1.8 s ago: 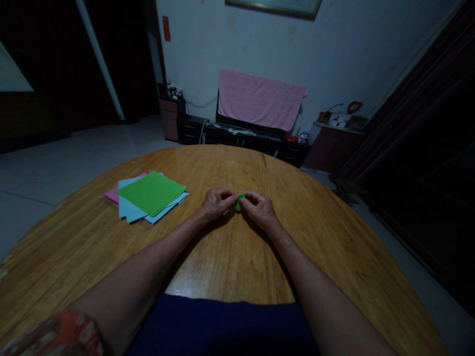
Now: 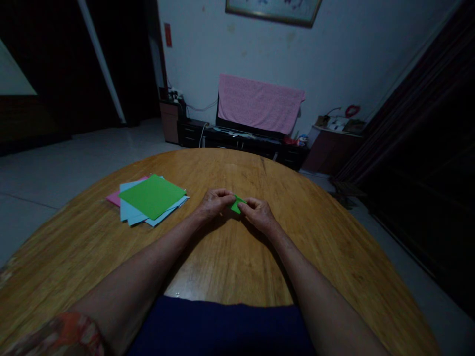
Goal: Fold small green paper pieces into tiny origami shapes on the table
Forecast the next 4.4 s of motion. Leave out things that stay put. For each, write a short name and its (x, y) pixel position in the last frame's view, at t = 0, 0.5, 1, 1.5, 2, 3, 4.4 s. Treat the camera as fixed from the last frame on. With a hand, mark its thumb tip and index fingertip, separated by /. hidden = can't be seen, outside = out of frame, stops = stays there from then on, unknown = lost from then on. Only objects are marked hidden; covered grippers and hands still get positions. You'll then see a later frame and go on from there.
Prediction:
small folded green origami paper: (237, 205) (235, 212) (232, 203) (236, 197) (237, 194) (237, 200) (240, 202)
right hand: (238, 203)/(237, 208) (238, 201)/(237, 211) (234, 206)/(234, 208) (235, 204)/(235, 207) (237, 201)/(239, 209) (240, 202)/(239, 197) (242, 206)/(239, 198)

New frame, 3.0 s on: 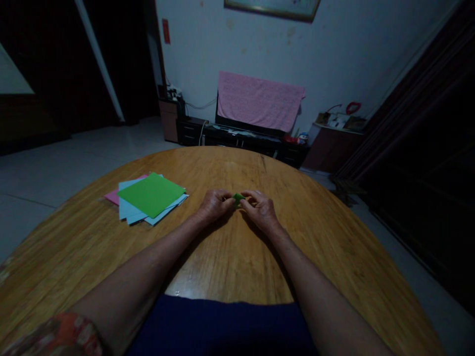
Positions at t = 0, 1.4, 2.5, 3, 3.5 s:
left hand: (235, 201)/(236, 204) (234, 201)/(235, 202) (241, 204)/(241, 202) stops

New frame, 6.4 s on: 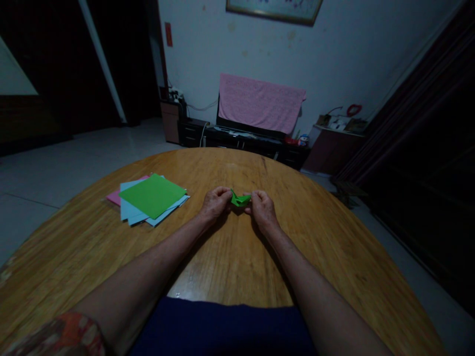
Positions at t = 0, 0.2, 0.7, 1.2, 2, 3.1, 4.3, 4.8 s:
left hand: (233, 192)/(232, 194) (234, 192)/(232, 193) (237, 194)/(236, 195) (240, 199)/(242, 198) (240, 203)/(246, 202) (238, 207)/(244, 198) (233, 200)/(235, 201) (233, 198)/(235, 199)
right hand: (252, 191)/(249, 195) (247, 194)/(248, 193) (240, 203)/(242, 190) (243, 200)/(246, 186) (246, 204)/(243, 202) (246, 210)/(245, 209) (246, 206)/(248, 200) (242, 213)/(248, 198)

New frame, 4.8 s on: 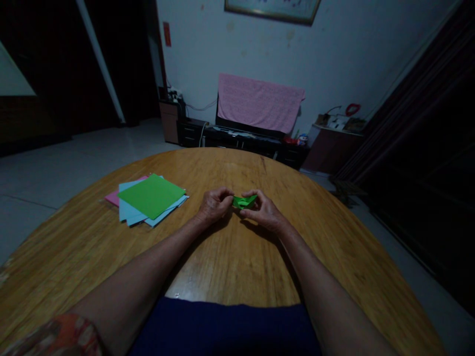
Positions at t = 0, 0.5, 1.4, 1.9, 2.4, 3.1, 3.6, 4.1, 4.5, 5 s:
left hand: (232, 197)/(234, 198) (231, 196)/(233, 196) (236, 204)/(241, 198) (237, 205)/(236, 208) (238, 203)/(240, 196) (241, 200)/(239, 189) (239, 206)/(239, 195) (237, 207)/(241, 199) (236, 209)/(240, 207) (235, 209)/(237, 210)
right hand: (241, 212)/(247, 197) (242, 205)/(248, 198) (239, 205)/(242, 196) (241, 207)/(245, 201) (242, 204)/(245, 195) (244, 204)/(245, 194) (242, 206)/(243, 198) (242, 207)/(240, 203) (242, 209)/(240, 208) (242, 210)/(243, 205)

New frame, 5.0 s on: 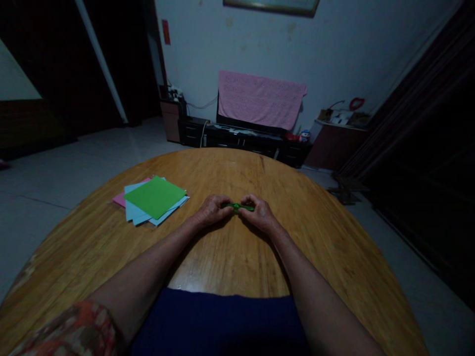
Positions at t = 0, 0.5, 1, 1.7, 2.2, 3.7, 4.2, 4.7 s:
left hand: (232, 208)/(235, 209) (233, 209)/(235, 209) (231, 212)/(232, 211) (232, 218)/(234, 218) (233, 219)/(236, 218) (233, 214)/(237, 210) stops
right hand: (239, 209)/(240, 205) (238, 209)/(236, 210) (238, 212)/(236, 213) (239, 218)/(238, 215) (239, 219)/(238, 218) (238, 214)/(236, 207) (239, 213)/(236, 210) (238, 213)/(237, 212)

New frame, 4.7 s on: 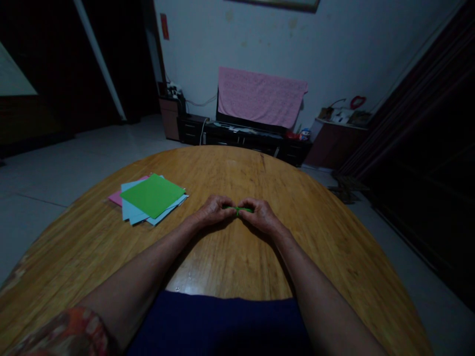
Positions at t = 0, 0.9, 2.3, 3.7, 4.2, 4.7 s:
left hand: (236, 210)/(235, 213) (232, 212)/(230, 214) (233, 216)/(226, 220) (230, 211)/(229, 213) (232, 211)/(229, 210) (231, 212)/(232, 209)

